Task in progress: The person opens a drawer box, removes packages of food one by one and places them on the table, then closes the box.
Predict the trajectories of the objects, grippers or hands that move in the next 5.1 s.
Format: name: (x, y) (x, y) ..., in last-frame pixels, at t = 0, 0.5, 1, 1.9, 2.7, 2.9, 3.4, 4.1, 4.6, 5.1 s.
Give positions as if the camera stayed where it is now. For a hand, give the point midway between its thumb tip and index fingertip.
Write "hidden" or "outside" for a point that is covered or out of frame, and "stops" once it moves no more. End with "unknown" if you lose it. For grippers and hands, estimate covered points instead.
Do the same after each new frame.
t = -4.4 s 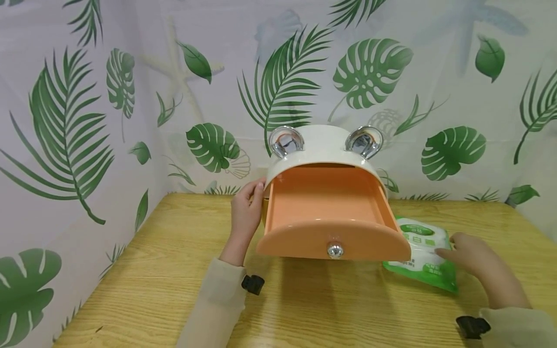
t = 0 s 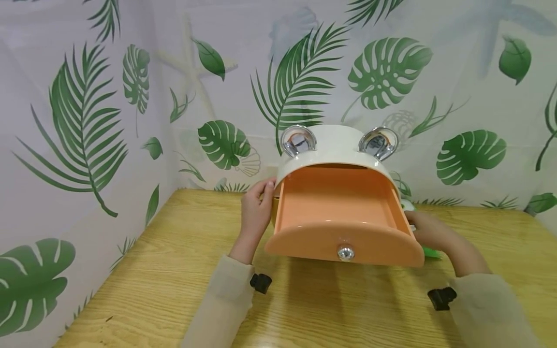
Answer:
orange drawer: (342, 219) (342, 219) (342, 219) (342, 219) (342, 219) (340, 220) (338, 217) (338, 208) (336, 205) (336, 204)

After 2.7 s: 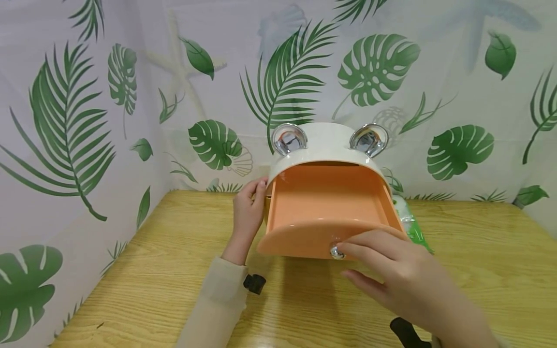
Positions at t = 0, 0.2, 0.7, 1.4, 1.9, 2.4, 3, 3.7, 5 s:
orange drawer: (332, 217) (333, 217) (331, 215) (331, 206) (329, 203) (329, 201) (329, 199) (328, 192) (329, 184)
right hand: (341, 256) (337, 255) (333, 250) (329, 229) (325, 225) (328, 224) (327, 214) (326, 207) (328, 201)

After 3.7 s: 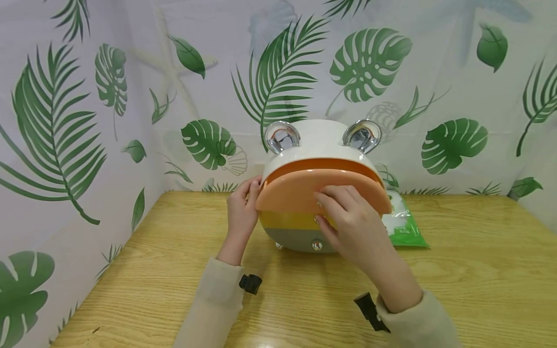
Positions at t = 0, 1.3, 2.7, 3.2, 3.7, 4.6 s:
yellow drawer: (305, 221) (305, 221) (305, 221) (305, 221) (305, 221) (318, 213)
right hand: (320, 205) (323, 199) (323, 201) (321, 209) (322, 214) (322, 220)

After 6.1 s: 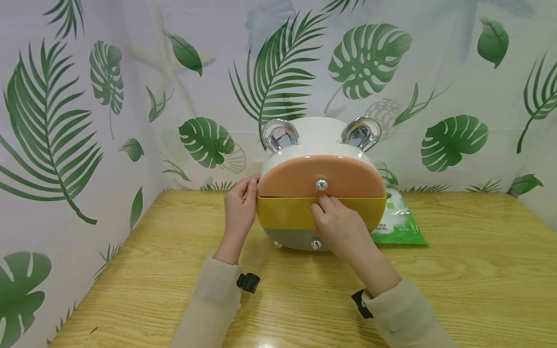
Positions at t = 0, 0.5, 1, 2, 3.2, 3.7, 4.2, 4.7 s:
yellow drawer: (319, 214) (320, 216) (321, 219) (322, 222) (324, 228) stops
right hand: (323, 213) (324, 217) (324, 220) (325, 225) (327, 231) (328, 235) (330, 238) (329, 240)

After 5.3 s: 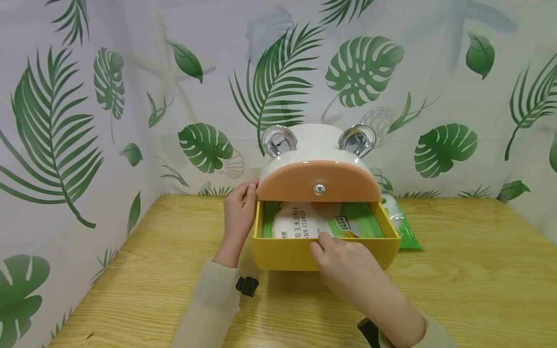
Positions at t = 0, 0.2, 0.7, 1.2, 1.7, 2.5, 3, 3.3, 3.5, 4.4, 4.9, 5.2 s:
yellow drawer: (324, 241) (324, 241) (324, 243) (323, 244) (324, 245) (325, 247) (325, 250) stops
right hand: (326, 250) (327, 250) (324, 253) (325, 255) (324, 258) (326, 260) (327, 265) (324, 269) (324, 271) (324, 279) (327, 257) (331, 237)

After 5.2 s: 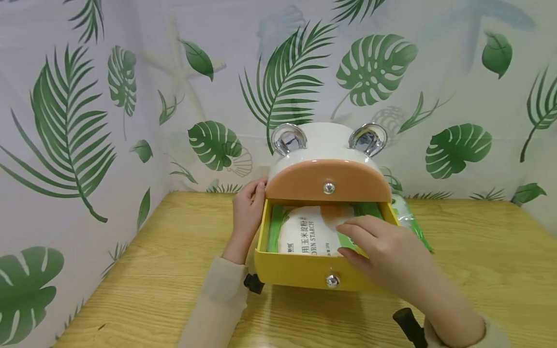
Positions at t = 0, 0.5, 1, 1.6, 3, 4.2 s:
corn starch packet: (327, 231) (327, 231) (327, 231) (324, 232) (315, 228) (315, 226)
right hand: (341, 237) (335, 233) (330, 240) (331, 241) (342, 223) (357, 209)

